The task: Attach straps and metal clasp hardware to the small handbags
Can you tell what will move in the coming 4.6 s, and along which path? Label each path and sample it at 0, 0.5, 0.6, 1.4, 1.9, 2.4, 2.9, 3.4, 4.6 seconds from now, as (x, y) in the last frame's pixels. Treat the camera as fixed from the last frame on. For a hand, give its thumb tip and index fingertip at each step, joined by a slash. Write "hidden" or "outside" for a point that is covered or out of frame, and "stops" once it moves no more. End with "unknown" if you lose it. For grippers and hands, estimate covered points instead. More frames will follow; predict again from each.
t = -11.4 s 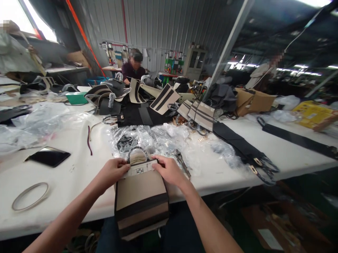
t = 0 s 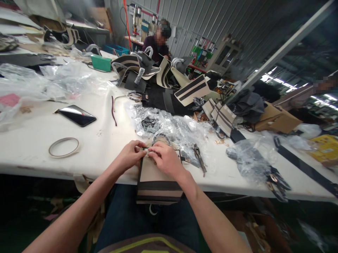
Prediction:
left hand: (147, 152)/(146, 148) (148, 152)/(146, 148) (148, 152)/(146, 148) (151, 152)/(146, 148) (151, 150)/(148, 145) (171, 161)/(172, 148) (173, 157)/(175, 149) (174, 157)/(176, 150) (173, 160)/(176, 151)
right hand: (151, 152)/(147, 152) (151, 151)/(147, 149) (151, 151)/(147, 149) (162, 162)/(157, 163) (179, 160)/(177, 158) (180, 157)/(177, 158) (181, 153)/(179, 148) (179, 155)/(177, 152) (181, 158)/(175, 154)

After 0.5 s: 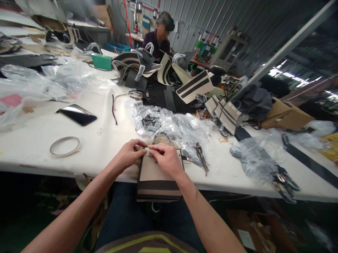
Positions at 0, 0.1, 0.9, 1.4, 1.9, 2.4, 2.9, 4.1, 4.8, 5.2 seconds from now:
left hand: (148, 151)/(146, 147) (148, 151)/(146, 147) (150, 151)/(146, 147) (151, 149)/(149, 143) (172, 160)/(172, 147) (174, 156)/(177, 148) (175, 156)/(177, 149) (174, 158)/(177, 150) (173, 153)/(177, 149) (173, 155)/(177, 150)
right hand: (151, 150)/(147, 148) (150, 150)/(147, 148) (163, 161)/(157, 162) (179, 159)/(177, 157) (181, 156)/(178, 157) (182, 152)/(180, 147) (179, 153)/(178, 151) (182, 157)/(176, 152) stops

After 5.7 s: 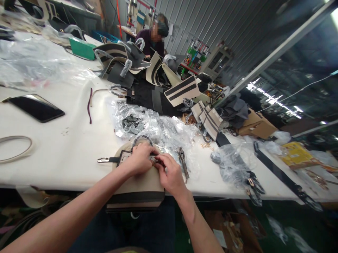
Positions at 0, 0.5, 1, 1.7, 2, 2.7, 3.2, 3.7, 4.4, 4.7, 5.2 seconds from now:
metal locking pliers: (183, 163) (183, 163) (184, 159) (185, 154) (179, 153) (171, 153) (168, 151) (161, 150) (167, 151) (161, 144) (161, 145)
right hand: (160, 164)/(155, 159) (160, 164)/(153, 159) (178, 149)/(182, 149) (187, 136)/(185, 150) unknown

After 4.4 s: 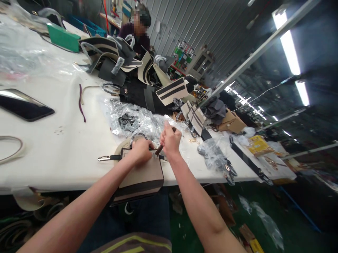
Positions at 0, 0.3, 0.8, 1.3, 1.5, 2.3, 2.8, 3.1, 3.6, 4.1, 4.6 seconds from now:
beige and black striped handbag: (140, 175) (140, 174) (140, 170) (140, 172) (139, 171) (137, 175) (135, 173) (135, 175) (133, 175) (132, 173) (128, 178)
metal locking pliers: (164, 143) (158, 138) (158, 139) (162, 147) (163, 147) (142, 146) (133, 147) (137, 148) (136, 144) (129, 146) (124, 148)
left hand: (148, 153)/(154, 149) (149, 153)/(153, 149) (149, 152)/(153, 149) (149, 153)/(153, 150) (150, 151)/(153, 149) (124, 155)/(123, 149) (123, 154)/(122, 152) (124, 154)/(119, 156) (124, 155)/(117, 158) (122, 154)/(118, 155) (122, 156)/(115, 158)
right hand: (164, 119)/(167, 134) (153, 116)/(159, 127) (155, 119)/(160, 131) (163, 129)/(162, 145) (163, 132)/(162, 148) (142, 127)/(139, 148) (137, 130)/(137, 148) (142, 129)/(140, 147) (144, 115)/(147, 135) (127, 116)/(134, 129) (125, 127)/(129, 147)

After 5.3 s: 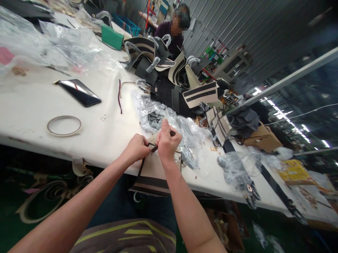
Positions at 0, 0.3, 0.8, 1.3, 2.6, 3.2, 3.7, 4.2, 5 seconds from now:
beige and black striped handbag: (156, 173) (156, 173) (158, 170) (162, 169) (165, 174) stops
metal locking pliers: (162, 142) (170, 147) (164, 143) (212, 158) (202, 164) stops
tan tape strip: (80, 167) (80, 167) (80, 167) (80, 167) (80, 167) (76, 178) (55, 191) (61, 178) (110, 163)
small silver clasp plate: hidden hidden hidden (155, 149) (153, 153) (156, 157) stops
left hand: (150, 152)/(147, 152) (149, 152)/(150, 151) (151, 150)/(149, 150) (156, 149)/(149, 139) (149, 150)/(147, 142) (58, 163)/(80, 165) (34, 188)/(60, 200) (42, 210)/(81, 171) (103, 186)/(104, 190)
right hand: (163, 122)/(163, 139) (178, 125)/(172, 143) (165, 130)/(162, 147) (205, 130)/(208, 143) (180, 156)/(179, 152) (166, 172)/(164, 162) (104, 194)/(101, 188) (92, 181)/(95, 167) (131, 150)/(120, 155)

